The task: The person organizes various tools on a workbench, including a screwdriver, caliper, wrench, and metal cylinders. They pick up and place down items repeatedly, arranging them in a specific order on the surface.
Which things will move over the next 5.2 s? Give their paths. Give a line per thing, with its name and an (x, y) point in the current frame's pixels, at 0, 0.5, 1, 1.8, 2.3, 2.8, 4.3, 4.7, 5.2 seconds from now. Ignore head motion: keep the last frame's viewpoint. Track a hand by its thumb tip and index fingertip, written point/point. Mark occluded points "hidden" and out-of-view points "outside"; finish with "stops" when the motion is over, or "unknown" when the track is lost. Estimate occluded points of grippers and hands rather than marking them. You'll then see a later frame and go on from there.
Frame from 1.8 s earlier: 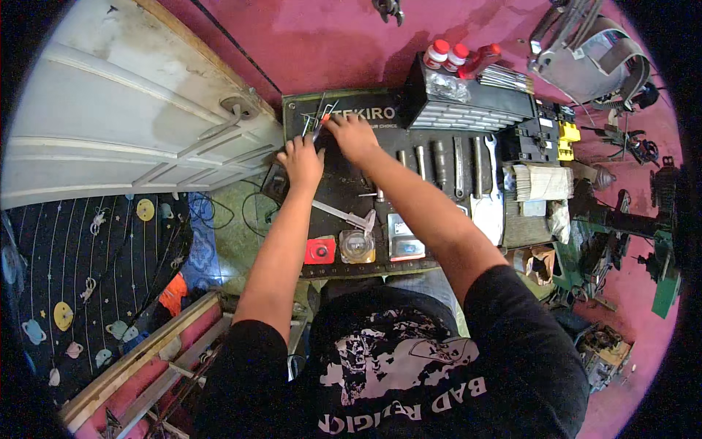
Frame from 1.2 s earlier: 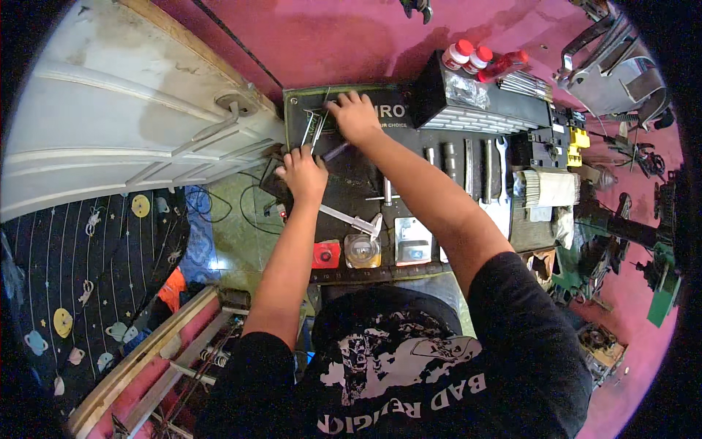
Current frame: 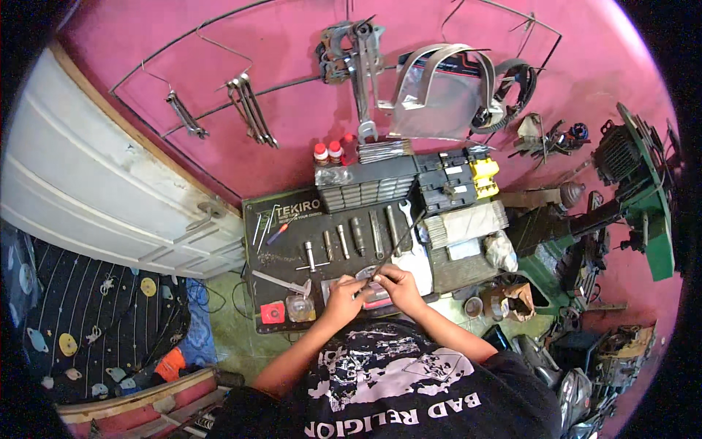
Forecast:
long dark hex key: (397, 245) (390, 245) (362, 166) (370, 166) (371, 164) hidden hidden hidden hidden
long silver hex key: (264, 230) (264, 230) (264, 230) (264, 230) (264, 230) (264, 230) (332, 265) (382, 182) (385, 180)
left hand: (371, 292)/(367, 283) (348, 268)/(349, 262) (322, 173)/(319, 168) (335, 176)/(330, 171) (345, 185)/(336, 170) (327, 245)/(315, 232) (313, 275)/(314, 273) (360, 188)/(361, 185) (362, 189)/(363, 185)
right hand: (375, 279)/(373, 275) (424, 224)/(424, 213) (401, 166)/(397, 159) (404, 168)/(403, 160) (401, 169)/(404, 159) (370, 237)/(366, 224) (360, 263)/(350, 256) (410, 182)/(402, 178) (410, 180)/(406, 175)

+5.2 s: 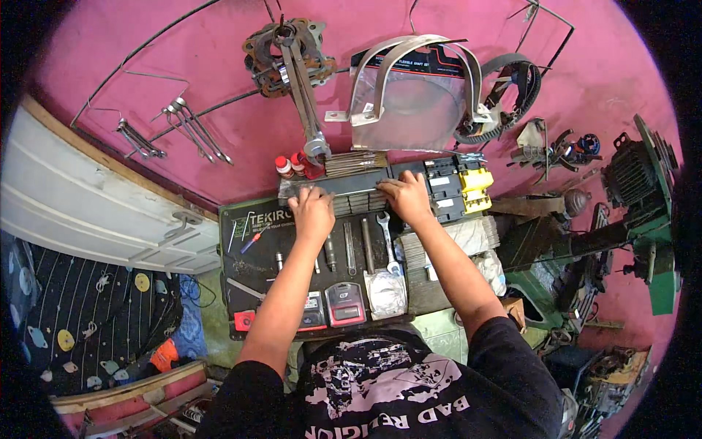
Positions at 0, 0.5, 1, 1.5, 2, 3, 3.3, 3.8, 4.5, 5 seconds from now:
medium silver hex key: (231, 237) (231, 237) (231, 237) (235, 239) (246, 274) (353, 189) (357, 190) (366, 189) stops
left hand: (330, 202)/(332, 197) (343, 216)/(341, 200) (271, 287)/(265, 279) (240, 253)/(235, 250) (245, 288)/(243, 286) (335, 191)/(332, 189) (337, 195)/(334, 192) (348, 218)/(343, 190) (249, 244)/(243, 239) (246, 241)/(243, 242)
right hand: (384, 193)/(380, 187) (393, 197)/(386, 183) (319, 274)/(309, 261) (247, 231)/(248, 228) (265, 265)/(257, 260) (374, 190)/(373, 182) (383, 193)/(377, 183) (387, 211)/(376, 195) (273, 227)/(262, 214) (263, 221)/(261, 214)

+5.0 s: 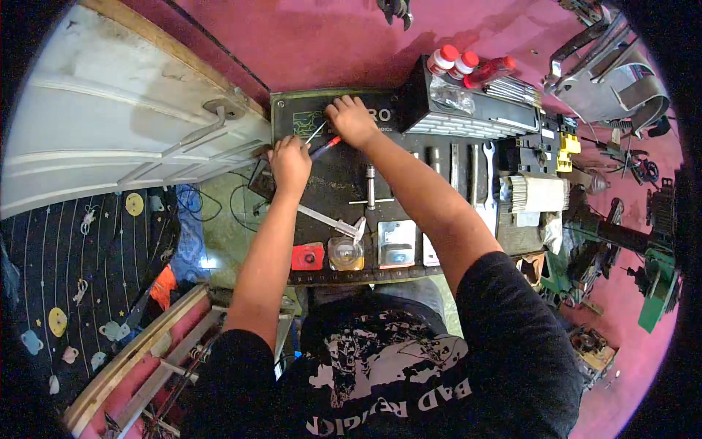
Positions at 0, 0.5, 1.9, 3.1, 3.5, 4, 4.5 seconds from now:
short silver hex key: (316, 133) (400, 250) (511, 119) stops
left hand: (307, 145)/(302, 146) (375, 251)/(370, 251) (480, 112)/(479, 104) (478, 164)/(492, 129) (355, 263)/(344, 246) (336, 270)/(331, 263) (329, 269)/(323, 264)
right hand: (334, 120)/(332, 109) (418, 253)/(414, 241) (517, 121)/(508, 111) (514, 166)/(522, 141) (491, 256)/(495, 242) (494, 247)/(493, 246) (460, 239)/(461, 235)

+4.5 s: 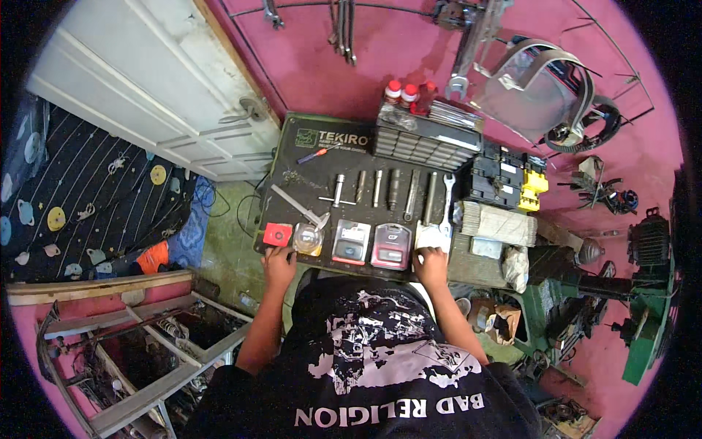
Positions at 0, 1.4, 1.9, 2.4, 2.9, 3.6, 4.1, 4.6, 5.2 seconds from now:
blue and orange screwdriver: (318, 154) (310, 166) (316, 197) (392, 240) (397, 264) (352, 277) (342, 295) (377, 293) (460, 270)
left hand: (295, 255)/(291, 250) (307, 176)/(307, 168) (310, 215)/(312, 183) (362, 237)/(364, 231) (376, 253)/(377, 250) (335, 262)/(339, 262) (325, 277)/(328, 274) (355, 272)/(354, 272) (445, 284)/(439, 282)
right hand: (415, 258)/(418, 255) (319, 173)/(319, 168) (335, 208)/(342, 199) (406, 249)/(405, 239) (414, 259)/(408, 265) (363, 292)/(362, 288) (356, 305)/(357, 298) (389, 302)/(388, 302) (460, 260)/(461, 257)

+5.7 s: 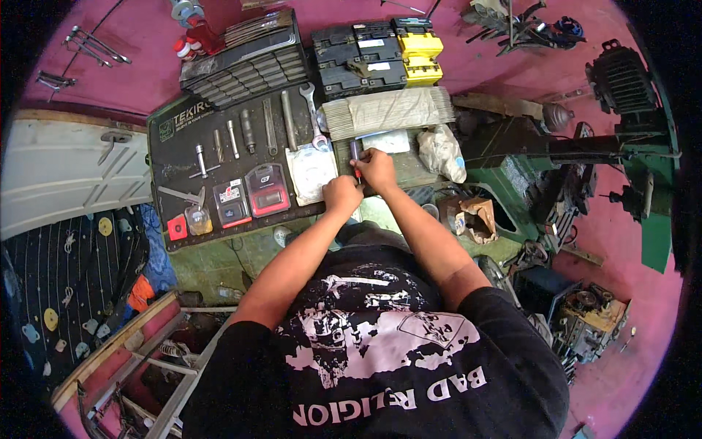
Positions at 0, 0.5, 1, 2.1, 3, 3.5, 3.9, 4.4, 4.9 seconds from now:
blue and orange screwdriver: (356, 165) (359, 162) (360, 160) (312, 183) hidden hidden hidden hidden hidden
steel vernier caliper: (184, 195) (184, 195) (184, 195) (184, 195) (184, 195) (178, 204) (168, 194) (200, 70) (207, 70)
left hand: (362, 187)/(355, 190) (354, 190)/(354, 190) (357, 191)/(356, 192) (239, 212)/(237, 206) (185, 198)/(187, 188) (174, 207)/(174, 201) (160, 198)/(161, 191) (185, 85)/(187, 71) (188, 81)/(188, 73)
right hand: (353, 162)/(364, 159) (353, 168)/(369, 170) (355, 170)/(371, 170) (318, 192)/(318, 186) (207, 199)/(206, 188) (203, 209)/(203, 197) (204, 193)/(200, 187) (232, 74)/(229, 68) (239, 80)/(230, 58)

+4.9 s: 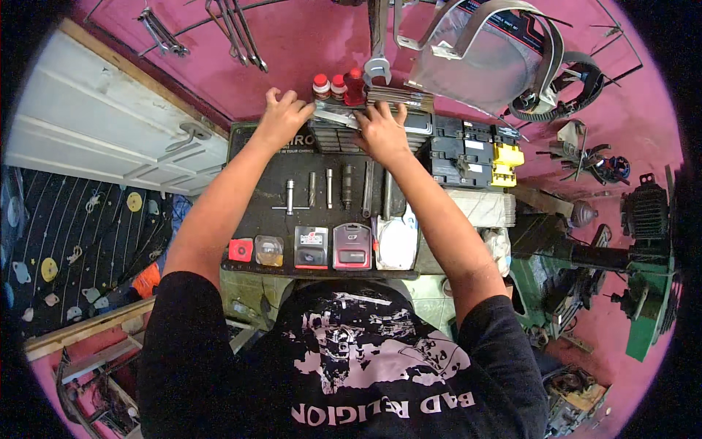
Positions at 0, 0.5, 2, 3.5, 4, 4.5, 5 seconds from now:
blue and orange screwdriver: hidden hidden hidden hidden (377, 248) (380, 244) (354, 192)
T-handle socket wrench: (290, 196) (290, 196) (289, 194) (257, 194) stops
slim silver socket extension: (329, 188) (329, 188) (326, 184) (276, 182) stops
thick dark metal cylinder: (348, 185) (348, 185) (336, 181) (281, 190) stops
left hand: (307, 115)/(310, 106) (312, 113)/(315, 103) (294, 213)/(296, 195) (347, 210)/(351, 191) (367, 241)/(377, 223) (367, 227)/(374, 220) (352, 205)/(347, 208)
right hand: (360, 138)/(358, 113) (363, 132)/(356, 118) (332, 195)/(345, 192) (366, 207)/(377, 202) (378, 261)/(384, 255) (380, 257)/(386, 253) (358, 207)/(363, 204)

